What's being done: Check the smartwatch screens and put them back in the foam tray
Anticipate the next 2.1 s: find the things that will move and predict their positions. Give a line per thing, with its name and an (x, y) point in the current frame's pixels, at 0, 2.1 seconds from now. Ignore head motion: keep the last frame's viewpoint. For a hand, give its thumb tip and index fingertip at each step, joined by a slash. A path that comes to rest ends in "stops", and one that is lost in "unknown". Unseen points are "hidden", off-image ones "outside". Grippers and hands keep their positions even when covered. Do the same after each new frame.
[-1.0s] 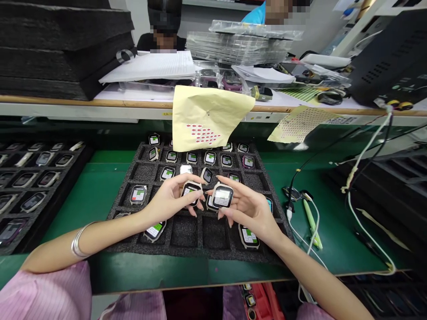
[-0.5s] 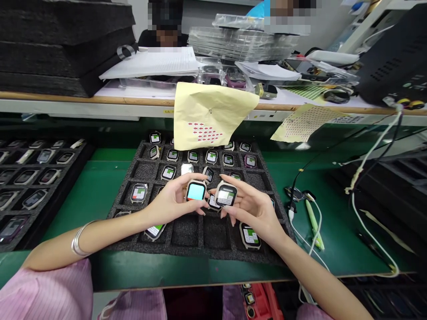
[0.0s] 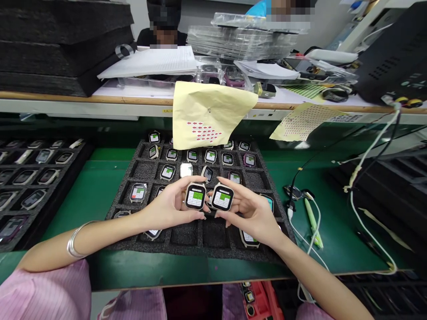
black foam tray of lit smartwatches: (197, 197) outside
right hand: (220, 211)/(219, 175) (26, 166)/(44, 146)

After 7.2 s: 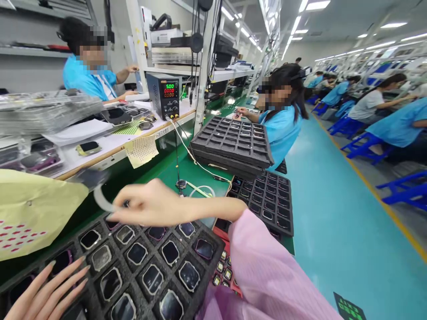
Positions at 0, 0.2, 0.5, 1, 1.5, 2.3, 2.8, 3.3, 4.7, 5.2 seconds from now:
black watch charger with white cable: (92, 178) (5, 293) outside outside (24, 318) outside hidden hidden hidden hidden
purple smartwatch: hidden hidden hidden (16, 274) (12, 304) (24, 305) (23, 311) (30, 316) (32, 307) (20, 289)
purple smartwatch: hidden hidden hidden hidden (13, 276) (13, 276) (13, 276) (13, 276) (13, 276) (59, 263)
right hand: (112, 221)/(122, 214) outside (34, 308)/(27, 306) (22, 281)/(7, 281) (21, 312)/outside (33, 312)/outside (46, 305)/outside outside (30, 313)/(5, 306) (50, 276)/(52, 263)

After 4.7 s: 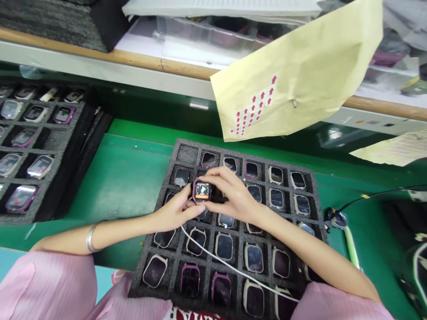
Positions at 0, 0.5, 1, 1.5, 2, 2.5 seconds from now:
purple smartwatch: (202, 190) (189, 158) stops
purple smartwatch: (209, 160) (209, 166) (223, 191) (204, 188) (204, 195) (204, 194)
right hand: (202, 196)/(200, 177) (201, 169)/(205, 161) (217, 195)/(219, 176) (207, 200)/(199, 180) (203, 205)/(199, 184) (203, 205)/(200, 183)

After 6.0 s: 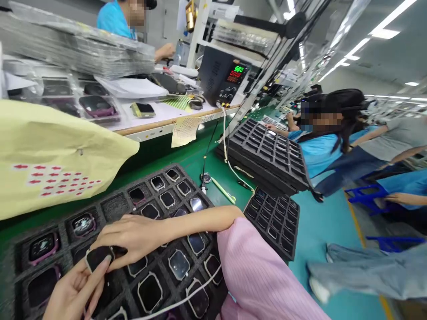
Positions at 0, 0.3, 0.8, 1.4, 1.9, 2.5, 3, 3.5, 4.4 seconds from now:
beige smartwatch: (99, 258) (98, 250) (97, 250) (99, 250) (102, 237) (110, 202) stops
purple smartwatch: (137, 195) (137, 195) (137, 195) (137, 195) (137, 195) (139, 187) (127, 225) (125, 232) (126, 234)
left hand: (116, 258)/(110, 266) (107, 248)/(107, 252) (100, 250)/(102, 251) (100, 251)/(101, 255) (103, 250)/(105, 242) (133, 234)/(129, 232) (135, 232)/(132, 230) (129, 232)/(128, 234) (130, 234)/(130, 234)
right hand: (104, 265)/(94, 248) (102, 262)/(86, 247) (98, 260)/(80, 246) (99, 260)/(83, 245) (97, 245)/(81, 231) (137, 196)/(130, 188) (129, 237)/(115, 226) (126, 242)/(113, 228) (126, 245)/(113, 228)

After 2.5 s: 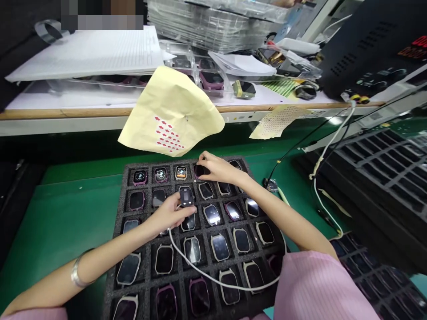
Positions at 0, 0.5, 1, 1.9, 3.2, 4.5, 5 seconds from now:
black watch charger with white cable: (186, 196) hidden hidden hidden (191, 207) hidden hidden
purple smartwatch: (202, 170) (188, 197) (186, 201) (186, 203) (200, 171) stops
beige smartwatch: (218, 168) (218, 168) (218, 168) (218, 168) (219, 171) (199, 200) (198, 201)
left hand: (197, 207)/(191, 203) (198, 206)/(193, 203) (195, 204)/(191, 204) (194, 205)/(191, 205) (200, 215)/(196, 212) (210, 205)/(204, 204) (208, 204)/(204, 202)
right hand: (200, 177)/(197, 167) (191, 207)/(184, 193) (188, 209)/(183, 193) (188, 212)/(183, 194) (215, 177)/(212, 167) (199, 209)/(195, 193) (199, 212)/(194, 191)

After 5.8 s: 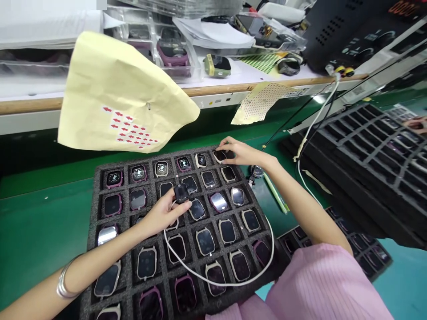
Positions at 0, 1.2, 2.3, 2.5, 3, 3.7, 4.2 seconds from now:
beige smartwatch: (221, 156) (179, 197) (182, 200) (183, 200) (184, 198) (221, 156) (221, 156)
beige smartwatch: (228, 173) (228, 173) (228, 173) (228, 173) (228, 173) (228, 173) (217, 183)
left hand: (190, 202)/(188, 194) (187, 201)/(184, 201) (187, 204)/(187, 201) (187, 204)/(190, 199) (189, 204)/(191, 196) (193, 206)/(192, 198) (194, 211)/(191, 199)
right hand: (221, 161)/(214, 151) (180, 206)/(176, 190) (182, 210)/(179, 192) (183, 209)/(180, 191) (184, 209)/(181, 191) (231, 171)/(226, 160) (217, 192)/(212, 175)

